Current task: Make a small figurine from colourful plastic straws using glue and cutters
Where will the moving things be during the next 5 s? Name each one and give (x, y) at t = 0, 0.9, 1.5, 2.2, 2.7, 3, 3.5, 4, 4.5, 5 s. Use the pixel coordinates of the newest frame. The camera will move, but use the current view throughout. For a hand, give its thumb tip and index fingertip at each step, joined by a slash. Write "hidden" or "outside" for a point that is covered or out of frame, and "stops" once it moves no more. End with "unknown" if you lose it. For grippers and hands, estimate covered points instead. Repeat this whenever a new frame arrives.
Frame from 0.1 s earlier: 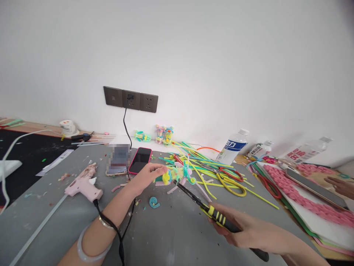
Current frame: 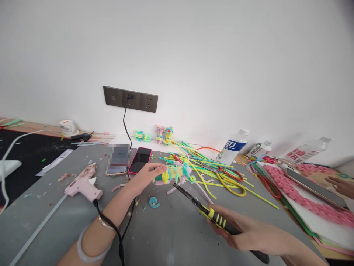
black and yellow cutters: (211, 214) (214, 211) (213, 212) (218, 198) (213, 186) (205, 172) (213, 168) stops
teal, yellow and pink figurine: (174, 173) (176, 175) (176, 177) (169, 165) (166, 160) (165, 159) (164, 159) (168, 163) stops
left hand: (169, 166)/(171, 173) (168, 168)/(167, 178) (167, 170)/(165, 179) (168, 164)/(168, 162) (167, 165)/(166, 159) (166, 162)/(165, 156) (164, 158)/(161, 155) (168, 161)/(164, 156) stops
right hand: (229, 252)/(200, 217) (232, 247)/(203, 219) (227, 243)/(202, 216) (226, 216)/(214, 193) (213, 191)/(216, 180) (205, 176)/(212, 167) (180, 153)/(178, 154) (174, 161)/(173, 158) (176, 160)/(175, 160) (176, 159)/(176, 161)

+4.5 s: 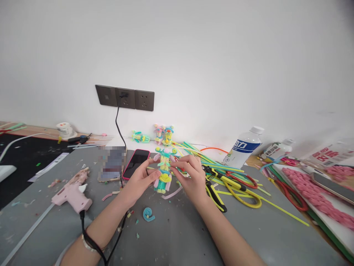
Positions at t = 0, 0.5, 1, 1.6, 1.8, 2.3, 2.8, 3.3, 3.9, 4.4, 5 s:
teal, yellow and pink figurine: (164, 170) (163, 170) (159, 164) (151, 165) (141, 160) (126, 151) (151, 166) (157, 176) (156, 183) (155, 186) (147, 189)
short pale green straw piece: hidden hidden hidden hidden hidden hidden hidden hidden (185, 164) (181, 156) (163, 174)
left hand: (162, 169)/(162, 161) (163, 169)/(162, 162) (162, 169)/(161, 159) (153, 160)/(152, 157) (142, 155)/(142, 153) (128, 151)/(129, 155) (156, 163)/(143, 171) (161, 172)/(149, 177) (162, 173)/(149, 179) (160, 175)/(147, 186) (164, 176)/(162, 184)
right hand: (172, 165)/(171, 166) (173, 165)/(172, 167) (174, 163)/(173, 165) (166, 173)/(172, 188) (171, 172)/(177, 184) (175, 174)/(171, 174) (174, 179)/(171, 179) (170, 180)/(173, 181) (183, 162)/(180, 159) (183, 157)/(179, 149) (170, 170)/(171, 173)

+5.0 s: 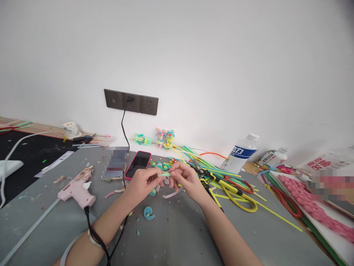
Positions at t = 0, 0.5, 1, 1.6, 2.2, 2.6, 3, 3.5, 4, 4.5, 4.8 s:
black and yellow cutters: (209, 180) (209, 180) (207, 182) (230, 183) (240, 215) (234, 216) (216, 227) (201, 217) (193, 214) (189, 217) (191, 217)
short pale green straw piece: (164, 174) (165, 177) (157, 163) (158, 166) (154, 161) (155, 163) (156, 165) (165, 174) (170, 181) (168, 183) (168, 184)
left hand: (165, 176)/(163, 184) (166, 181)/(166, 180) (160, 170)/(160, 169) (158, 168)/(160, 173) (153, 165)/(156, 168) (155, 166)/(159, 170) (157, 168)/(161, 173) (164, 176)/(170, 184) (168, 187)/(168, 198) (167, 187)/(160, 200) (167, 188)/(156, 201)
right hand: (171, 170)/(172, 173) (166, 177)/(168, 179) (207, 185)/(214, 192) (224, 183)/(227, 188) (271, 249)/(254, 230) (241, 255)/(232, 235) (212, 240)/(212, 219) (196, 223)/(198, 207) (194, 223)/(196, 203) (192, 225)/(191, 206) (193, 228)/(190, 214)

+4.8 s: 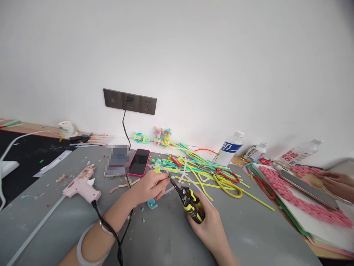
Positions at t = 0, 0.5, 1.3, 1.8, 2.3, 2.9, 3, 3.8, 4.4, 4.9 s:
black and yellow cutters: (190, 202) (193, 207) (193, 212) (192, 213) (193, 222) (197, 221) (206, 213) (205, 174) (209, 173) (209, 173)
short pale green straw piece: (169, 176) (170, 178) (170, 179) (170, 180) (171, 181) (173, 182) (170, 175) (159, 160) stops
left hand: (169, 180)/(159, 191) (171, 182)/(162, 196) (172, 183)/(162, 197) (172, 183)/(162, 195) (174, 185)/(173, 200) (175, 184)/(176, 197) (171, 174)/(175, 185) (161, 159)/(166, 163) (162, 160)/(167, 165) (162, 159)/(166, 167)
right hand: (191, 213)/(188, 202) (196, 220)/(190, 205) (196, 226)/(189, 210) (196, 227)/(189, 213) (196, 239)/(187, 224) (197, 238)/(189, 220) (204, 226)/(198, 210) (199, 178)/(196, 175) (178, 192)/(176, 193) (178, 190)/(178, 194)

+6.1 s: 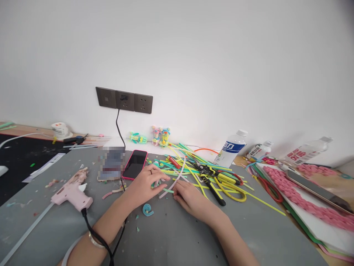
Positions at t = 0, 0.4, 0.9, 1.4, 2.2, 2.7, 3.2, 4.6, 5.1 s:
short pale green straw piece: (169, 191) (170, 192) (170, 191) (171, 183) (160, 166) (160, 166) (167, 175) (165, 176) (163, 175)
left hand: (164, 183)/(170, 181) (166, 187)/(171, 182) (165, 190)/(166, 191) (165, 183)/(166, 186) (157, 167)/(159, 169) (156, 166)/(159, 168) (164, 177)/(165, 175) (164, 178)/(164, 182) (161, 174)/(160, 179)
right hand: (178, 195)/(175, 199) (179, 195)/(179, 200) (187, 192)/(188, 195) (190, 178)/(184, 181) (194, 170)/(191, 170) (176, 172)/(172, 173) (167, 174)/(170, 178) (171, 185)/(172, 188) (177, 198)/(178, 201)

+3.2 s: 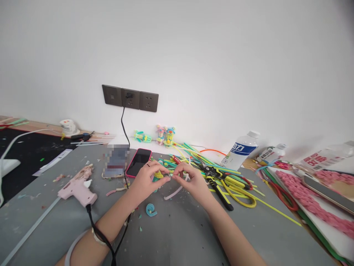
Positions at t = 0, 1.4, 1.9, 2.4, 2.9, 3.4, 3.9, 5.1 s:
short pale green straw piece: (171, 175) (169, 176) (167, 175) (166, 175) (166, 174) (166, 174) (165, 174) (163, 168)
left hand: (169, 177)/(169, 175) (168, 178)/(168, 182) (165, 174)/(164, 179) (164, 174)/(163, 179) (164, 173)/(163, 179) (164, 173)/(162, 178) (163, 173)/(162, 179) (162, 168)/(163, 173)
right hand: (172, 174)/(175, 178) (175, 186)/(176, 189) (181, 199)/(182, 202) (182, 197)/(181, 201) (182, 197)/(182, 200) (181, 197)/(182, 200) (194, 185)/(196, 192) (190, 167)/(190, 171)

